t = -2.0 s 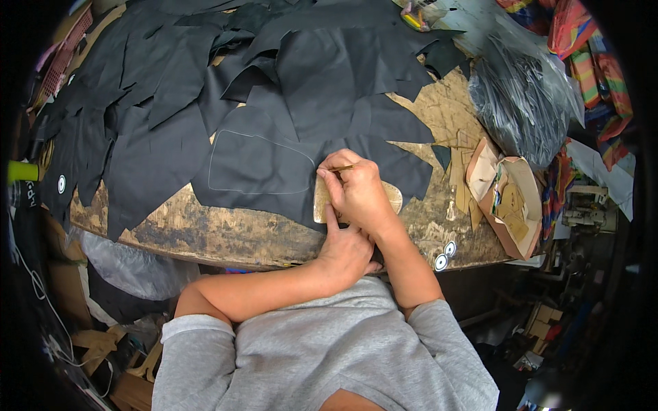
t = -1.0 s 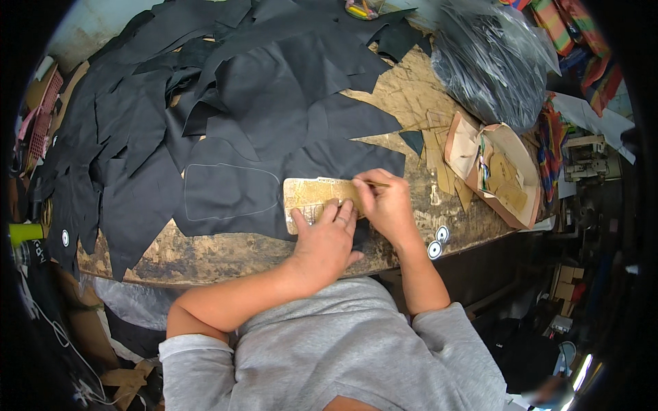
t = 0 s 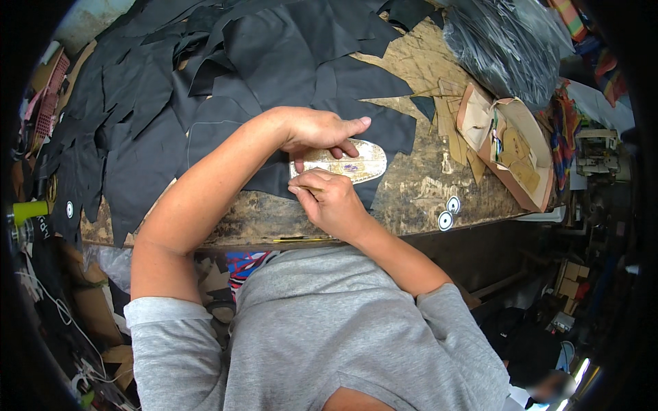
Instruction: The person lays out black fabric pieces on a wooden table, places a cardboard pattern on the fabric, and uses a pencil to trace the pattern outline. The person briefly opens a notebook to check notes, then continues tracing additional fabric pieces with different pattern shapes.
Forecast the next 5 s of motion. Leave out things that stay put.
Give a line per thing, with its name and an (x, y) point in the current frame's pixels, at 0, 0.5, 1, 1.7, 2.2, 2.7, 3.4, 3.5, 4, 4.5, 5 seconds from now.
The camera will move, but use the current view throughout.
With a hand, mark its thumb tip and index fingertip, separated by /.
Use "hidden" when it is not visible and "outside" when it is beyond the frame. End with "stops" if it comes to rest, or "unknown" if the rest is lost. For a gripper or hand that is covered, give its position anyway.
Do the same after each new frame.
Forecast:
thin brown pencil: (311, 189) (320, 197) (357, 181) (385, 135) (312, 123) (390, 115) (332, 146) (332, 145) (333, 143) (256, 112) (235, 130)
rounded tongue-shaped cardboard pattern: (338, 163) (339, 164) (338, 170) (335, 159) (336, 164) (263, 190) (261, 193) (262, 192) (262, 191) (284, 216) (292, 220)
left hand: (372, 120)/(352, 153) (369, 120)/(349, 152) (370, 141)/(350, 149) (356, 202)/(352, 170) (358, 211)/(351, 176) (278, 236)/(279, 209) (304, 203)/(297, 165) (306, 203)/(298, 166) (307, 204)/(298, 167) (331, 232)/(327, 193) (307, 213)/(292, 179)
right hand: (294, 191)/(295, 188) (298, 195)/(300, 191) (343, 187)/(342, 184) (380, 148)/(384, 146) (295, 128)/(295, 125) (384, 103)/(367, 106) (311, 147)/(310, 145) (309, 147)/(310, 144) (312, 146)/(312, 143) (236, 126)/(236, 128) (217, 139)/(223, 137)

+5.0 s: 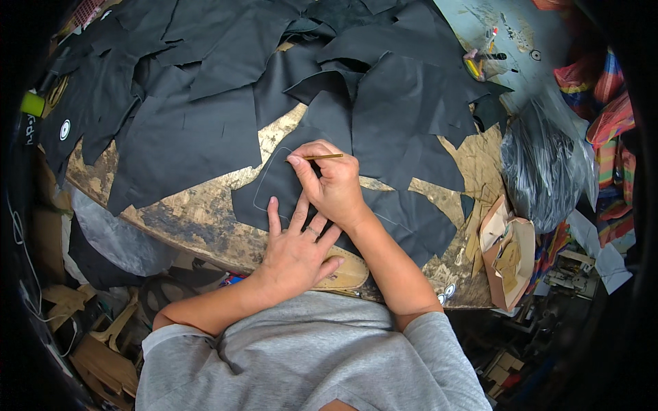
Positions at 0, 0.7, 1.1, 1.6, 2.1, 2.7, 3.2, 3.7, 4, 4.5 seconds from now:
thin brown pencil: (317, 157) (331, 216) hidden hidden hidden hidden hidden hidden hidden hidden
rounded tongue-shaped cardboard pattern: (331, 267) (319, 257) (478, 257) (499, 288) stops
black fabric piece with two rounded outlines: (344, 211) (366, 214) (352, 217) (347, 207) (347, 207) (347, 207) (354, 217) (294, 173) (288, 170) (288, 170)
open cardboard box of patterns: (508, 255) (508, 255) (508, 255) (508, 255) (523, 267) (526, 281) stops
orange notebook: hidden hidden hidden hidden (502, 244) (502, 244) (513, 248) (523, 257) stops
black fabric piece with a rounded lobe: (401, 108) (401, 108) (401, 108) (401, 108) (401, 108) (401, 108) (401, 108) (401, 108) (410, 102) (357, 203)
left hand: (340, 262)/(339, 225) (286, 213)/(288, 183) (269, 183)/(244, 144) (268, 193)/(252, 143) (268, 193)/(254, 143) (269, 189)/(253, 142) (260, 182)/(246, 140) (253, 78)/(241, 22) (393, 80)/(398, 61) (363, 144)/(363, 137)
right hand: (292, 157)/(298, 156) (322, 250)/(326, 227) (462, 275)/(473, 270) (477, 278)/(496, 281) (524, 292)/(527, 296) (527, 266)/(533, 270) (493, 244)/(498, 246) (478, 238)/(485, 243) stops

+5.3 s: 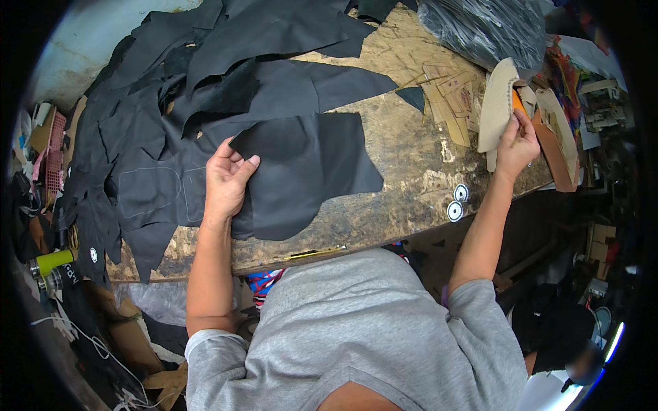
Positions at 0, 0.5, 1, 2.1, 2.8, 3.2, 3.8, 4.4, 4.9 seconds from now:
black fabric piece with a rounded lobe: (300, 173) (311, 173) (325, 184) (304, 146) (316, 150) (301, 148) (300, 152) (329, 148) (359, 64)
long curved beige cardboard pattern: (497, 105) (505, 113) (493, 142) stops
black fabric piece with a long pointed tip: (308, 88) (308, 88) (306, 93) (306, 37) stops
L-shaped cardboard pattern: (456, 96) (456, 96) (456, 96) (456, 96) (456, 96) (463, 92) (490, 83) (435, 67) (451, 79)
left hand: (257, 159)/(252, 133) (266, 165)/(258, 133) (273, 179)/(269, 171) (262, 162)/(240, 134) (261, 161)/(290, 139) (256, 123)/(265, 102) (264, 118)/(265, 102) (285, 121)/(291, 101) (283, 63)/(241, 22)
right hand: (512, 116)/(513, 109) (521, 122)/(524, 118) (396, 95)/(401, 87) (579, 292)/(561, 309) (483, 79)/(485, 80) (444, 101)/(463, 96) (483, 102)/(504, 96) (431, 84)/(455, 77) (443, 91)/(462, 86)

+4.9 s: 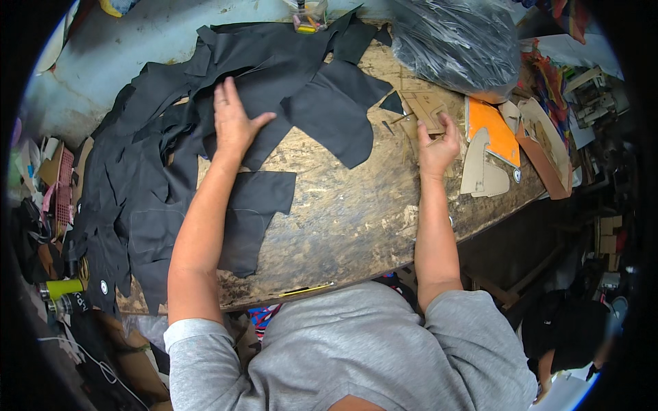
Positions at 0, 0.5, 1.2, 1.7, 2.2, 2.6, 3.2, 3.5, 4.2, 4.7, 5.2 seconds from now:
thin brown pencil: hidden hidden hidden hidden hidden (367, 175) (300, 209) (290, 221) (297, 229) hidden hidden
L-shaped cardboard pattern: (427, 111) (422, 110) (422, 114) (419, 111) (435, 103) (303, 182) (291, 255) (262, 247) (265, 225) (263, 219) (259, 209)
triangular black fabric piece: (252, 53) (246, 57) (199, 68) (253, 195) (291, 231) (299, 238) (290, 259) stops
left hand: (269, 113)/(228, 77) (223, 96)/(213, 96) (169, 31)/(177, 33) (196, 113)/(216, 91) (223, 217)/(215, 191) (223, 206)/(216, 186) (286, 283)/(256, 229) (266, 245)/(253, 217) (259, 240)/(254, 216) (282, 254)/(277, 225) (288, 252)/(283, 229)
right hand: (421, 124)/(439, 116) (416, 128)/(429, 117) (415, 127)/(428, 116) (415, 126)/(428, 115) (429, 115)/(446, 107) (340, 196)/(335, 161) (277, 225)/(263, 198) (264, 245)/(258, 219) (284, 252)/(277, 228) (282, 208)/(272, 203) (243, 244)/(241, 238)

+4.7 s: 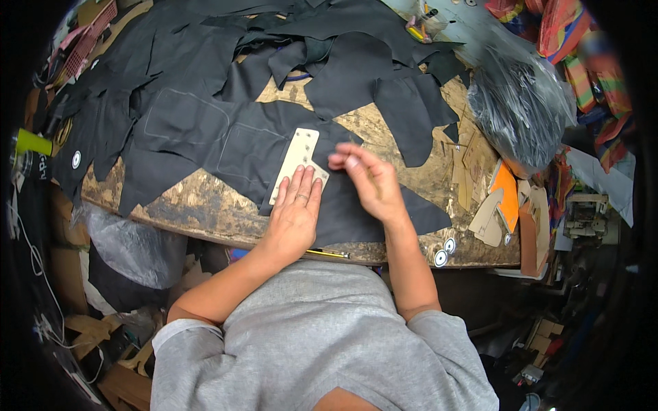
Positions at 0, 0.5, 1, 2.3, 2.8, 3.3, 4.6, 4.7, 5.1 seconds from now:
thin brown pencil: hidden hidden hidden (337, 163) (323, 213) (300, 207) (350, 190) (353, 189) (359, 178)
black fabric piece with two rounded outlines: (228, 139) (228, 139) (228, 139) (228, 139) (228, 139) (228, 139) (183, 102) (174, 105) (174, 105)
left hand: (306, 208)/(317, 177) (313, 209)/(319, 184) (313, 204)/(319, 178) (303, 190)/(306, 141) (298, 184)/(307, 136) (290, 182)/(304, 133) (276, 146)/(249, 109) (309, 175)/(284, 119) (306, 175)/(282, 118)
right hand: (345, 164)/(333, 155) (284, 178)/(281, 173) (298, 139)/(297, 137) (327, 164)/(327, 163) (303, 216)/(303, 212) (283, 207)/(285, 204) (359, 170)/(357, 163) (340, 174)/(336, 165) (344, 171)/(338, 163)

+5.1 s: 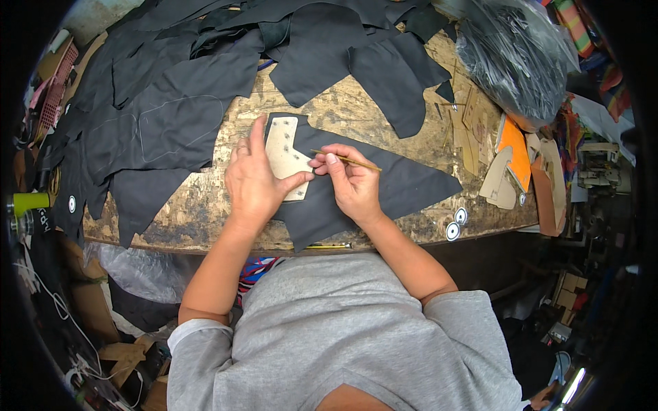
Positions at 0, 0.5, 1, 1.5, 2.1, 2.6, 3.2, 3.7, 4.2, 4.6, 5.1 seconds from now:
thin brown pencil: (347, 160) (354, 160) (334, 171) (323, 177) (314, 108) (307, 125) (304, 134) (337, 169) (363, 156) (341, 174) (341, 171)
L-shaped cardboard pattern: (286, 160) (253, 142) (290, 160) (286, 166) (289, 166) (288, 165) (288, 165) (288, 165) (289, 157) (255, 151) (257, 154)
left hand: (292, 167)/(253, 114) (252, 154)/(253, 152) (278, 177)/(256, 140) (279, 199)/(277, 146) stops
right hand: (329, 156)/(321, 148) (335, 154)/(327, 146) (312, 175)/(318, 151) (299, 188)/(309, 162) (291, 115)/(291, 111) (299, 123)/(301, 120) (298, 131)/(299, 131) (323, 166)/(323, 162) (342, 152)/(336, 148) (320, 173)/(319, 173) (323, 170)/(320, 173)

